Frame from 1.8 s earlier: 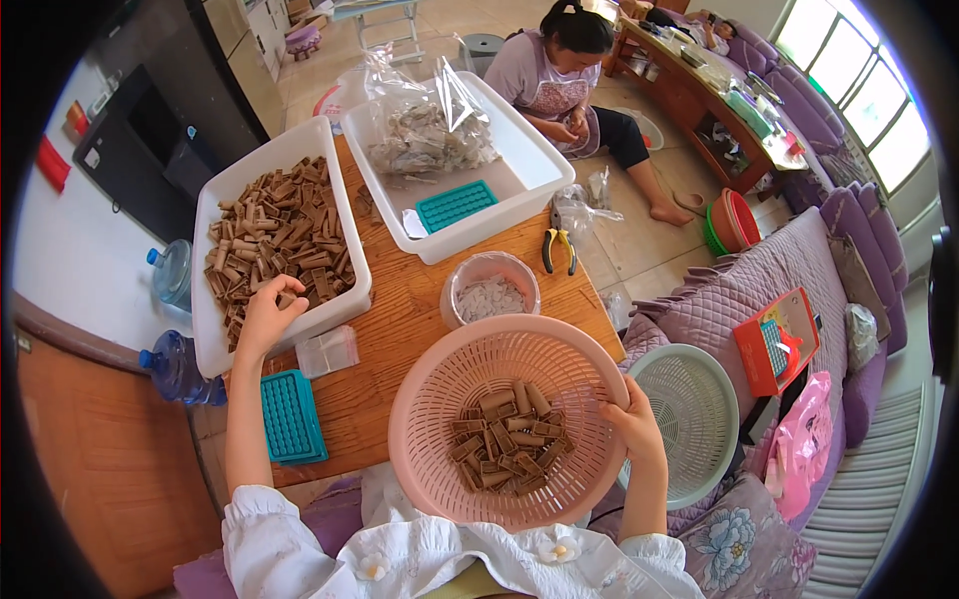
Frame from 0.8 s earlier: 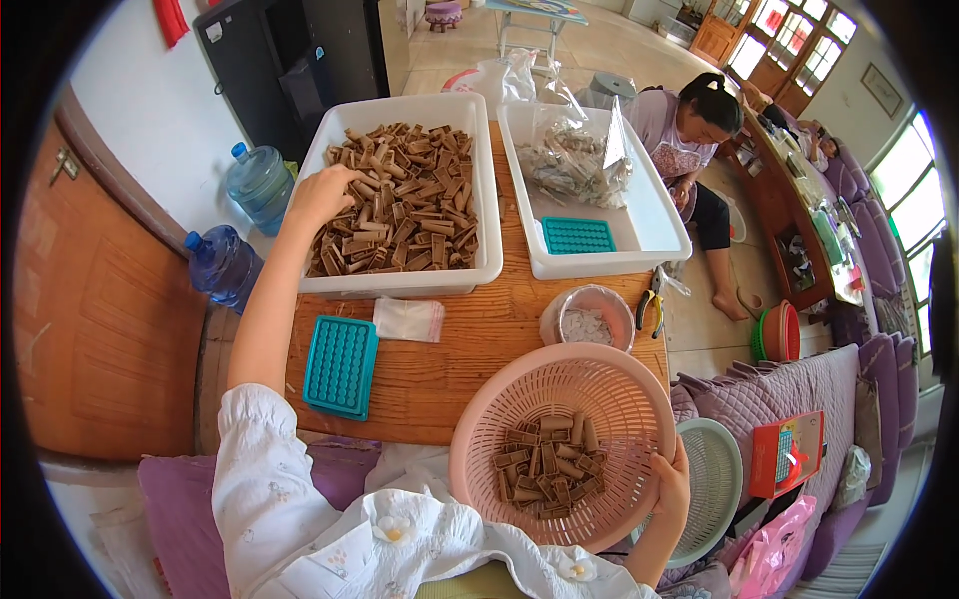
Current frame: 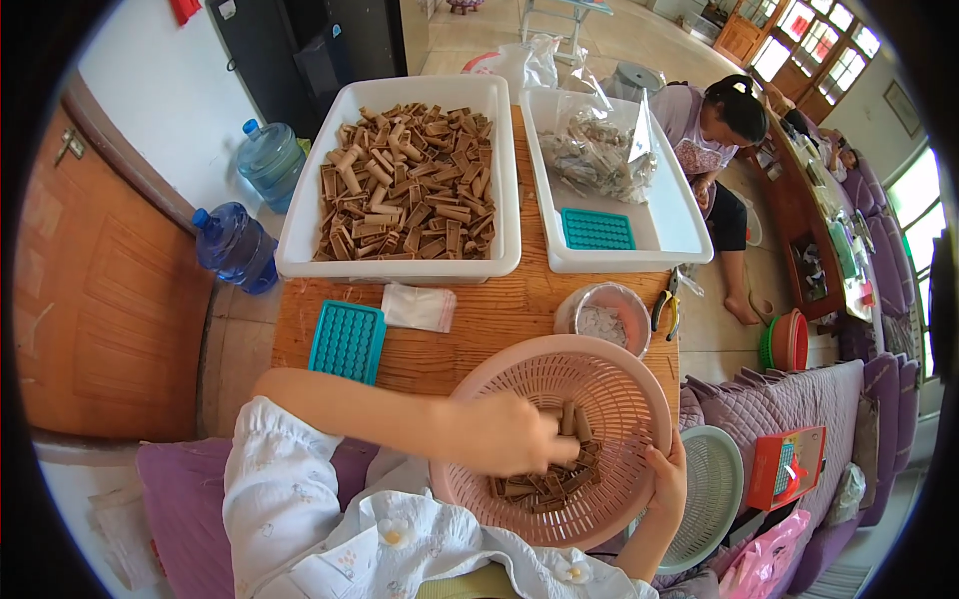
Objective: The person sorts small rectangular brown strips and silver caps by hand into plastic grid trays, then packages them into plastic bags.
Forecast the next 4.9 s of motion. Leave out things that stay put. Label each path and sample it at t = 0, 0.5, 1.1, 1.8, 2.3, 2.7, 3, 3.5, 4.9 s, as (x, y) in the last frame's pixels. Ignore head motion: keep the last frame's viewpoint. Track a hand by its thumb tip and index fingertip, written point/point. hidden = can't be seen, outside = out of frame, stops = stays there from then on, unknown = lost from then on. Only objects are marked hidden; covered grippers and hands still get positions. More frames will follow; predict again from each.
small bunch of brown strips: hidden hidden hidden hidden (448, 184) (469, 207) (461, 197) (445, 178) (444, 146)
left hand: (533, 471)/(560, 448) (420, 194)/(411, 173) (493, 230)/(484, 191) (404, 161)/(413, 155) (464, 227)/(476, 216) (462, 219)/(462, 201) (487, 229)/(484, 203) (469, 164)/(475, 166) (444, 161)/(444, 148)

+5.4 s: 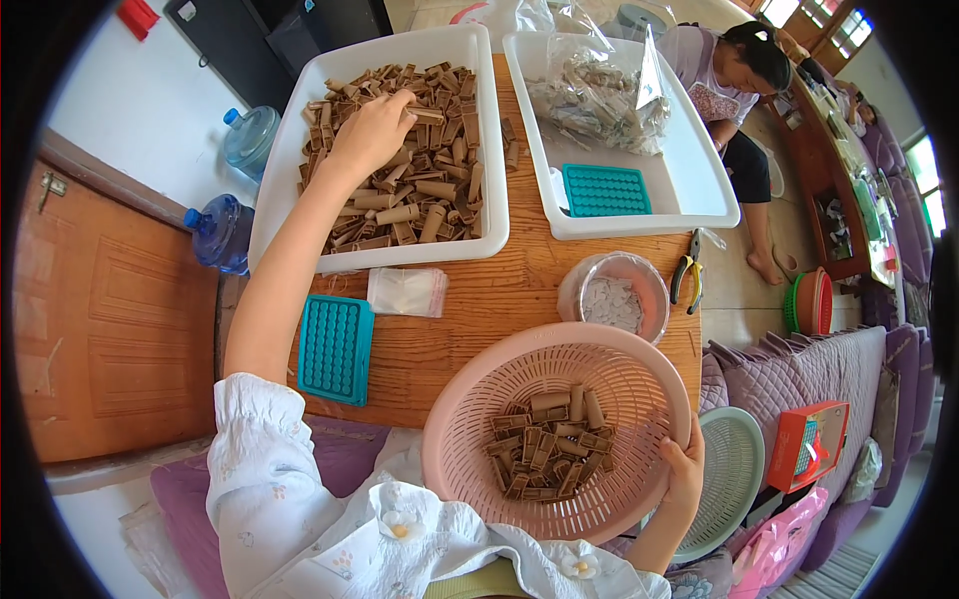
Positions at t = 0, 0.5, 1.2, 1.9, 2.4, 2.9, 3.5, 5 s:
small bunch of brown strips: (411, 114) (422, 149) (384, 113) (421, 188) (420, 167) (412, 114) hidden hidden
left hand: (413, 118)/(407, 105) (428, 163)/(416, 158) (395, 104)/(390, 111) (453, 198)/(441, 198) (435, 172)/(451, 155) (420, 130)/(416, 122) (382, 185)/(379, 174) (446, 209)/(453, 204)

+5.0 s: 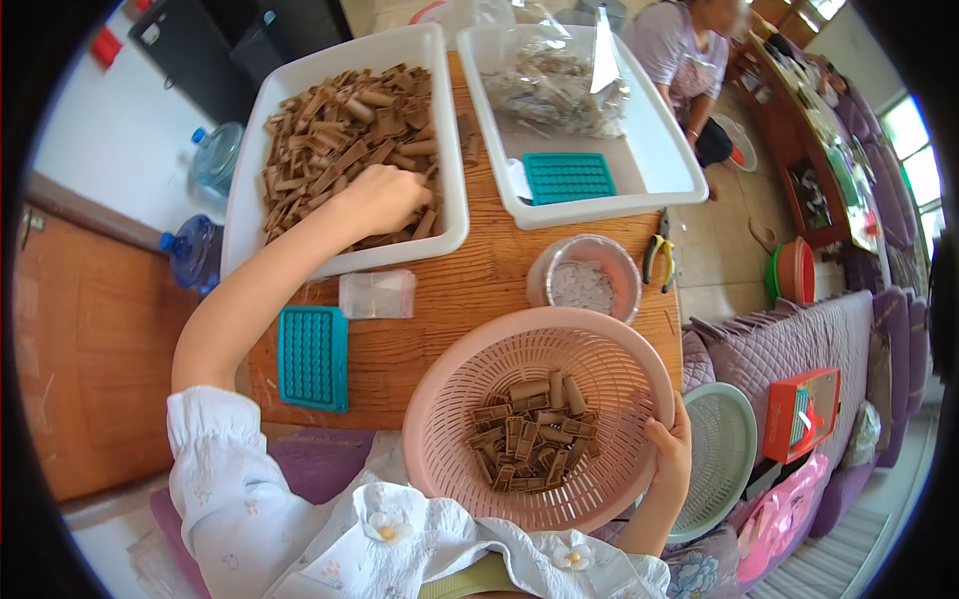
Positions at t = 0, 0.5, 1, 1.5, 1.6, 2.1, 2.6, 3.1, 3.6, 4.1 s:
small bunch of brown strips: hidden hidden hidden hidden hidden (412, 190) (373, 159) (394, 173) (485, 229) hidden
left hand: (407, 211)/(414, 206) (486, 395)/(510, 382) (497, 403)/(501, 377) (424, 202)/(431, 197) (421, 199)/(430, 191) (402, 209)/(405, 198) (355, 162)/(373, 149) (377, 186)/(384, 186) (478, 253)/(481, 237) (407, 169)/(414, 146)

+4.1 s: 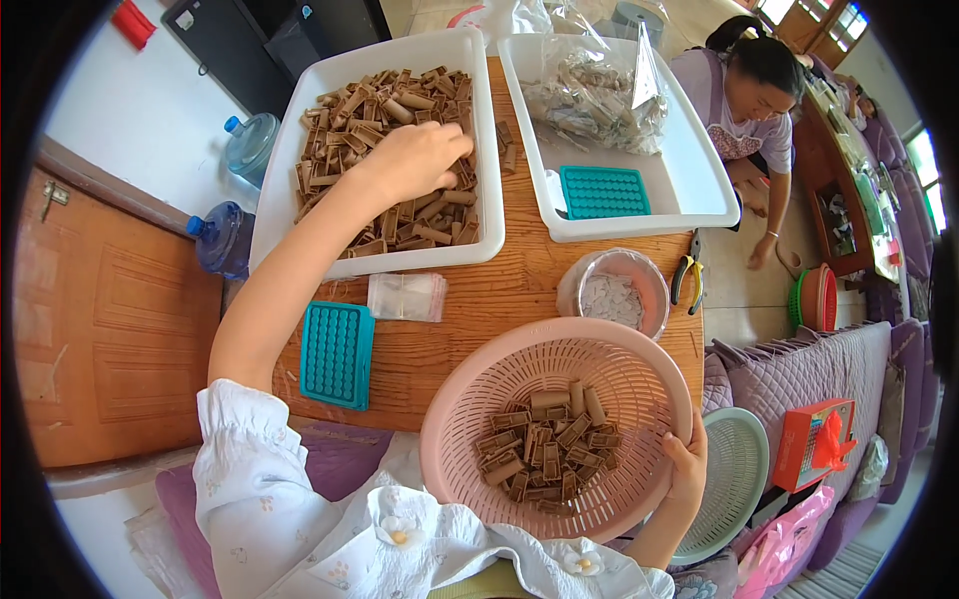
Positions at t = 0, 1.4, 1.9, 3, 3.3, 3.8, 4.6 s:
small bunch of brown strips: hidden (452, 214) (430, 129) (571, 410) (564, 390) stops
left hand: (453, 170)/(462, 149) (467, 218)/(460, 206) (439, 129)/(425, 141) (515, 372)/(526, 360) (411, 208)/(434, 203) (363, 141)/(354, 129) (378, 137)/(388, 131)

